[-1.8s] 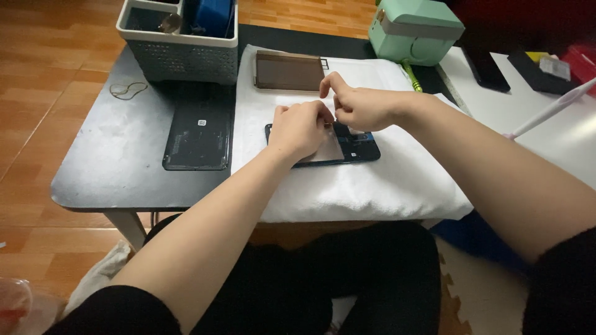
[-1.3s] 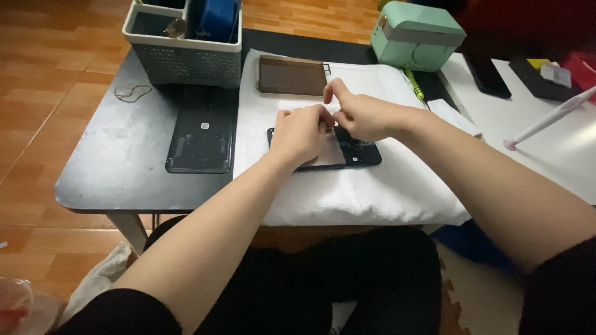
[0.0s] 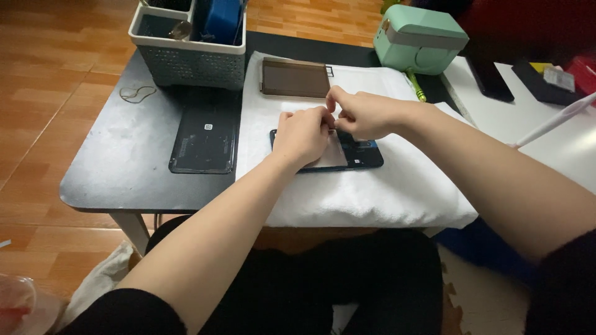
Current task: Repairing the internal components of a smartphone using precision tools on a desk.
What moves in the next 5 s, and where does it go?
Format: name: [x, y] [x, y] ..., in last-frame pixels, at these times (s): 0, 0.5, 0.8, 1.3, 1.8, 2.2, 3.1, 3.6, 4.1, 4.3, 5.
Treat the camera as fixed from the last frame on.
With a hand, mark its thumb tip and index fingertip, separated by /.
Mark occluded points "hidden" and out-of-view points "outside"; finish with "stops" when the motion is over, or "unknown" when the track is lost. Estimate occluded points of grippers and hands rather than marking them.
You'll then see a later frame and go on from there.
small silver precision screwdriver: [336, 122] [336, 123] [337, 122] [337, 122] [340, 121] [345, 116] [349, 117] [351, 115] [350, 112] [349, 114] [341, 121]
left hand: [325, 127]/[332, 126] [324, 127]/[330, 127] [325, 127]/[331, 126] [325, 127]/[331, 127] [325, 127]/[331, 126] [324, 128]/[331, 127] [354, 113]/[356, 107] [354, 106]/[352, 101] [311, 115]/[324, 104] [309, 123]/[323, 111] [308, 122]/[321, 108]
right hand: [339, 123]/[331, 108] [337, 126]/[330, 109] [341, 128]/[330, 106] [339, 117]/[333, 103] [345, 125]/[338, 112] [339, 126]/[344, 125] [342, 128]/[341, 129] [343, 114]/[351, 118] [343, 116]/[348, 121] [344, 115]/[345, 121] [341, 110]/[354, 127]

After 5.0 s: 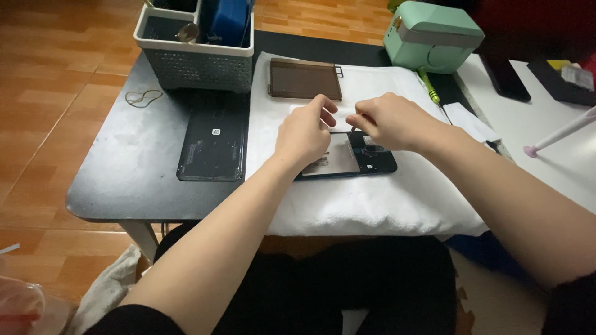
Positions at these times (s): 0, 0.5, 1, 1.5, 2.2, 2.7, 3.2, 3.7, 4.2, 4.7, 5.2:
left hand: [320, 128]/[334, 113] [324, 129]/[337, 123] [336, 132]/[346, 132] [336, 132]/[348, 134] [338, 138]/[350, 138] [340, 138]/[353, 138] [335, 138]/[350, 137] stops
right hand: [355, 115]/[368, 132] [357, 124]/[362, 133] [366, 126]/[365, 132] [362, 125]/[363, 129] [358, 120]/[352, 119] [361, 127]/[349, 113] [363, 127]/[352, 112] [362, 124]/[351, 110] [362, 123]/[353, 111] [363, 132]/[354, 113] [362, 126]/[353, 111]

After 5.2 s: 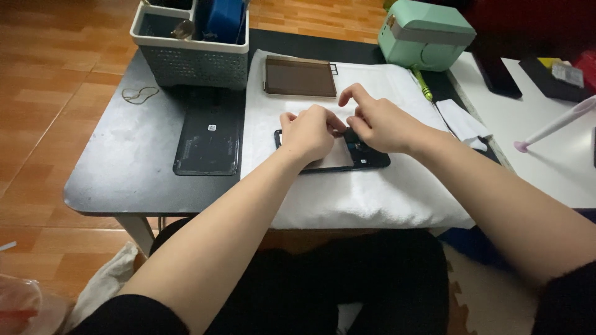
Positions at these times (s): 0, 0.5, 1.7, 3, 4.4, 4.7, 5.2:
small silver precision screwdriver: [349, 128] [350, 125] [373, 132] [365, 138] hidden hidden hidden
left hand: [327, 133]/[344, 133] [328, 135]/[344, 134] [289, 89]/[293, 82] [339, 139]/[339, 126] [338, 150]/[351, 156] [341, 150]/[352, 158] [345, 153]/[351, 161]
right hand: [353, 121]/[344, 107] [352, 116]/[344, 108] [364, 136]/[365, 133] [361, 138]/[368, 150] [353, 141]/[373, 157] [359, 148]/[365, 155] [355, 143]/[369, 155]

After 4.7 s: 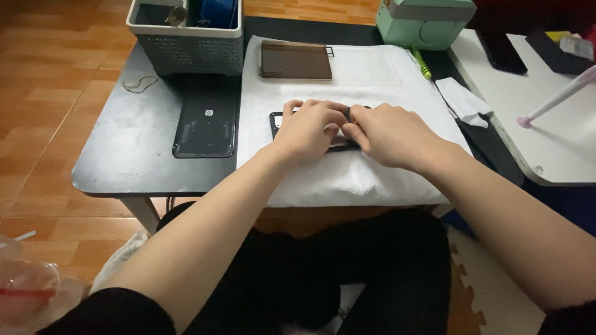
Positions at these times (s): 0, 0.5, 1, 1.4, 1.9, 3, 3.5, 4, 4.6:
right hand: [353, 126]/[360, 135] [348, 121]/[363, 133] [354, 128]/[361, 132] [353, 125]/[360, 131] [356, 129]/[353, 132] [356, 130]/[356, 126] [353, 126]/[352, 121] [350, 121]/[357, 124] [352, 127]/[351, 130]

